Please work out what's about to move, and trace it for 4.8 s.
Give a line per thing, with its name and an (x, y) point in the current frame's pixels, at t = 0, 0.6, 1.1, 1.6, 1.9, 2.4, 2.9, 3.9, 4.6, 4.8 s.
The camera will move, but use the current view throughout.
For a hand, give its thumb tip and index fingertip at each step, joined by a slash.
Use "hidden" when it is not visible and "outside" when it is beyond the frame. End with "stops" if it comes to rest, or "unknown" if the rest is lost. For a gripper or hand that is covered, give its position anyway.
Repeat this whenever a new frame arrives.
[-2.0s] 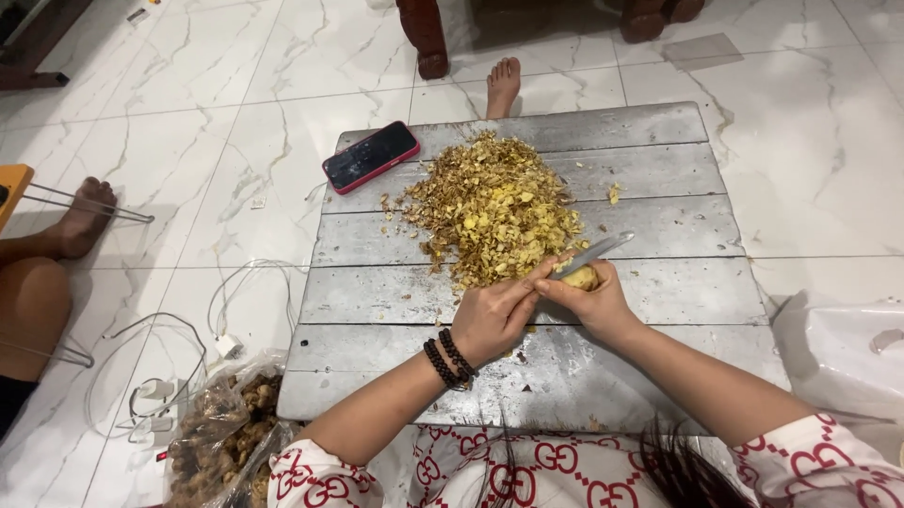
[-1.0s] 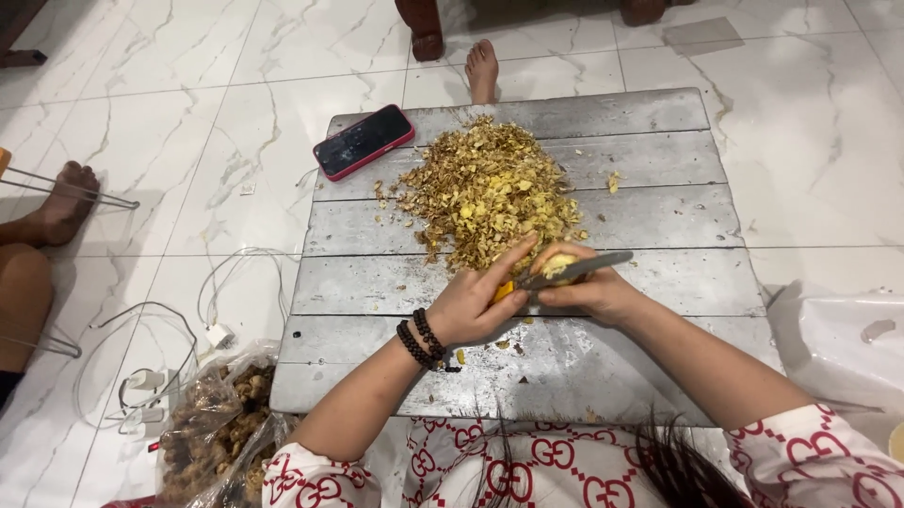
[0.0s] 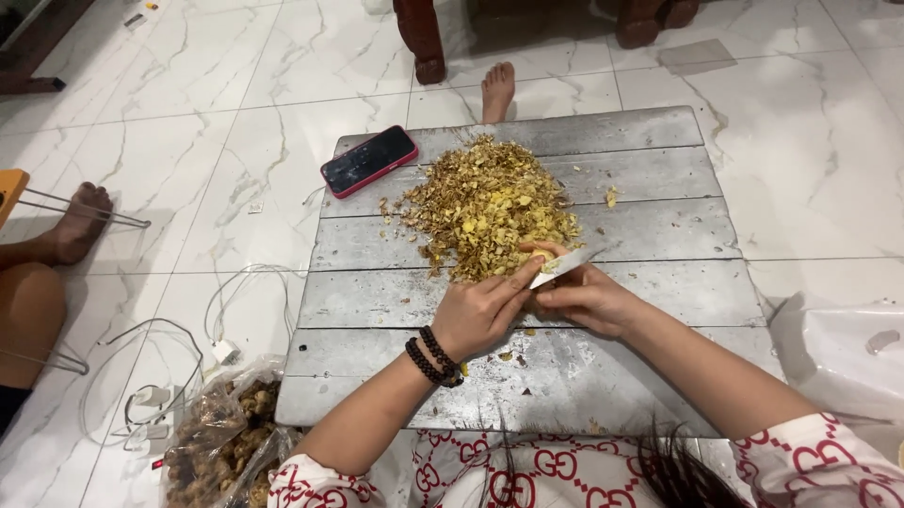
knife with yellow handle: (544, 277) (559, 267) (537, 270) (547, 287) (547, 289) (559, 285) (562, 281) hidden (548, 281) (551, 297)
peeled piece of ginger: (545, 260) (550, 263) (551, 266) (550, 271) (556, 270) (566, 270) (563, 269) (556, 261) (565, 282) (560, 280)
left hand: (524, 295)/(543, 258) (529, 297)/(546, 267) (523, 285)/(529, 238) (527, 303)/(531, 250) (525, 304)/(538, 254) (532, 302)/(548, 257) (536, 299)/(548, 252) (522, 285)/(537, 250) (523, 299)/(509, 298) (523, 308)/(510, 309)
right hand: (539, 297)/(527, 247) (548, 307)/(529, 252) (536, 300)/(521, 248) (542, 302)/(524, 247) (553, 306)/(529, 251) (530, 315)/(531, 273) (531, 309)/(537, 266) (556, 265)/(536, 244) (522, 307)/(531, 288) (522, 319)/(529, 282)

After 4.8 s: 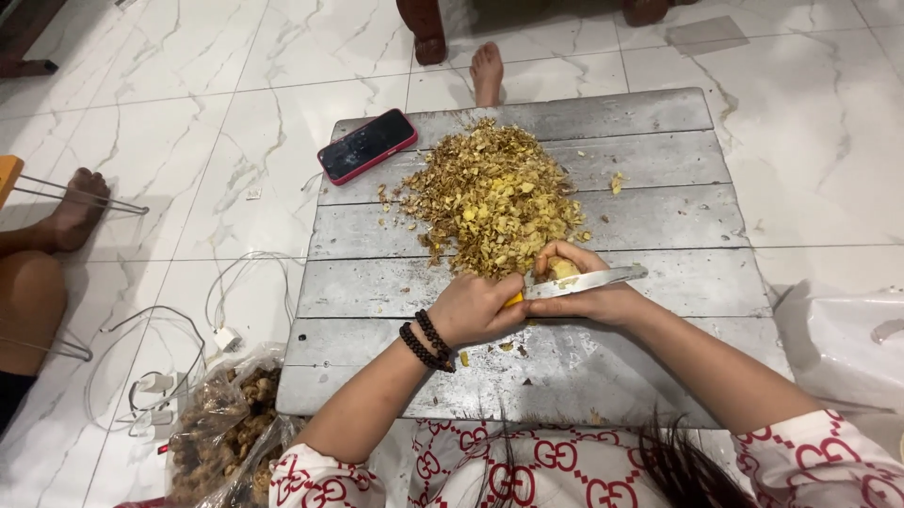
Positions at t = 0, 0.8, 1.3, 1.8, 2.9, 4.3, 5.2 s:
knife with yellow handle: (554, 289) (544, 273) (556, 291) (542, 274) (550, 290) (548, 277) (539, 279)
right hand: (524, 312)/(531, 274) (526, 295)/(535, 273) (525, 311)/(536, 274) (528, 294)/(540, 269) (529, 309)/(541, 273) (528, 298)/(539, 262) (535, 290)/(524, 252)

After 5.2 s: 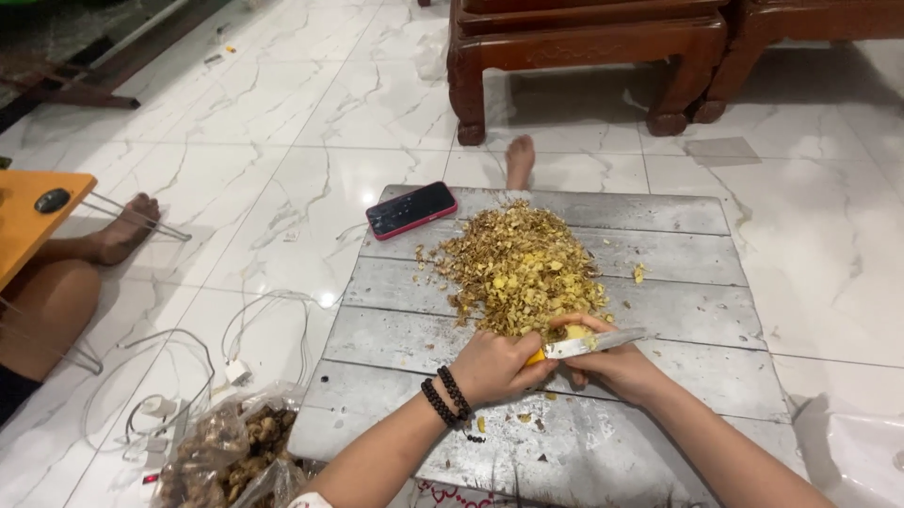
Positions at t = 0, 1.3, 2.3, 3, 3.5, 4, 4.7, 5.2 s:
knife with yellow handle: (568, 349) (572, 351) (564, 351) (566, 354) (576, 340) (588, 329) (576, 343) (573, 343)
peeled piece of ginger: (579, 334) (582, 343) (579, 341) (582, 344) (590, 331) (611, 330) (596, 333) (601, 332)
left hand: (551, 360)/(533, 362) (555, 365)/(533, 362) outside unknown
right hand: (561, 360)/(553, 321) (555, 361)/(562, 351) (550, 365)/(550, 354) (552, 364)/(552, 352) (579, 346)/(572, 350) (580, 331)/(584, 321) (554, 355)/(573, 327) (555, 357)/(578, 326)

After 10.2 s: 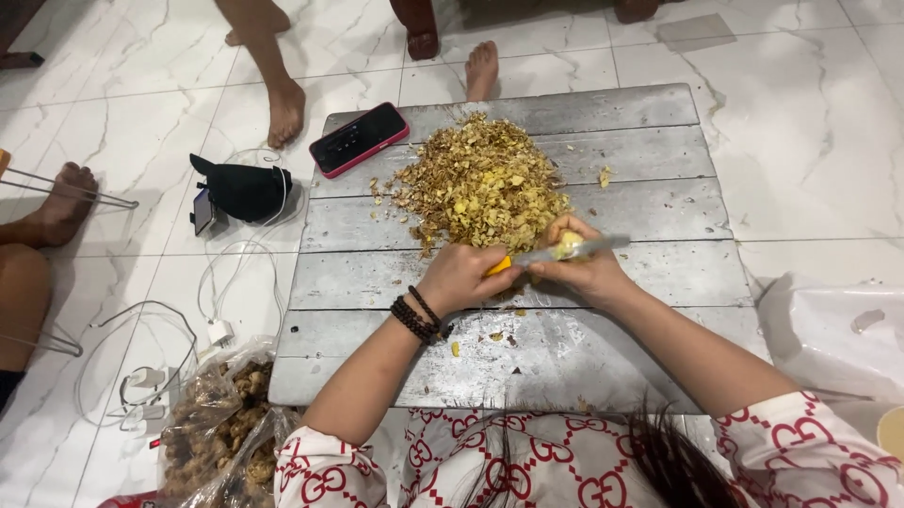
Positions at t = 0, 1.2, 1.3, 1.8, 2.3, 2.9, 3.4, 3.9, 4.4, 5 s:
right hand: (524, 271)/(549, 244) (523, 278)/(545, 237) (524, 278)/(545, 237) (526, 266)/(547, 236) (521, 272)/(543, 235) (540, 259)/(551, 229) (535, 263)/(547, 235) (534, 263)/(547, 236) (533, 259)/(547, 237) (531, 254)/(545, 231)

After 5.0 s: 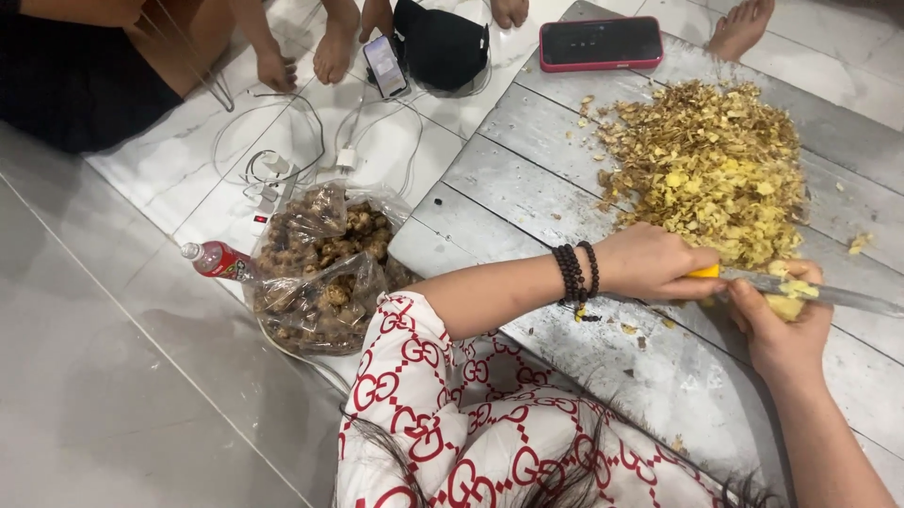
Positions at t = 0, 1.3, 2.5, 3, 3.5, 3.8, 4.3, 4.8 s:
knife with yellow handle: (760, 281) (406, 163) (423, 132) (712, 250) (744, 292) (768, 297) stops
peeled piece of ginger: (787, 301) (772, 297) (756, 287) (764, 286) (752, 290) (775, 301) (793, 312) (781, 307)
left hand: (715, 289)/(691, 276) (398, 172)/(395, 176) (411, 158)/(416, 157) (646, 245)/(647, 219) (712, 300)/(684, 303) (728, 312)/(700, 298) (718, 307)/(712, 295) (714, 301)/(698, 299)
right hand: (740, 289)/(776, 275) (738, 295)/(756, 278) (726, 284)/(744, 266) (739, 292)/(751, 264) (714, 294)/(735, 270) (722, 302)/(750, 277) (742, 308)/(767, 283) (733, 302)/(765, 279)

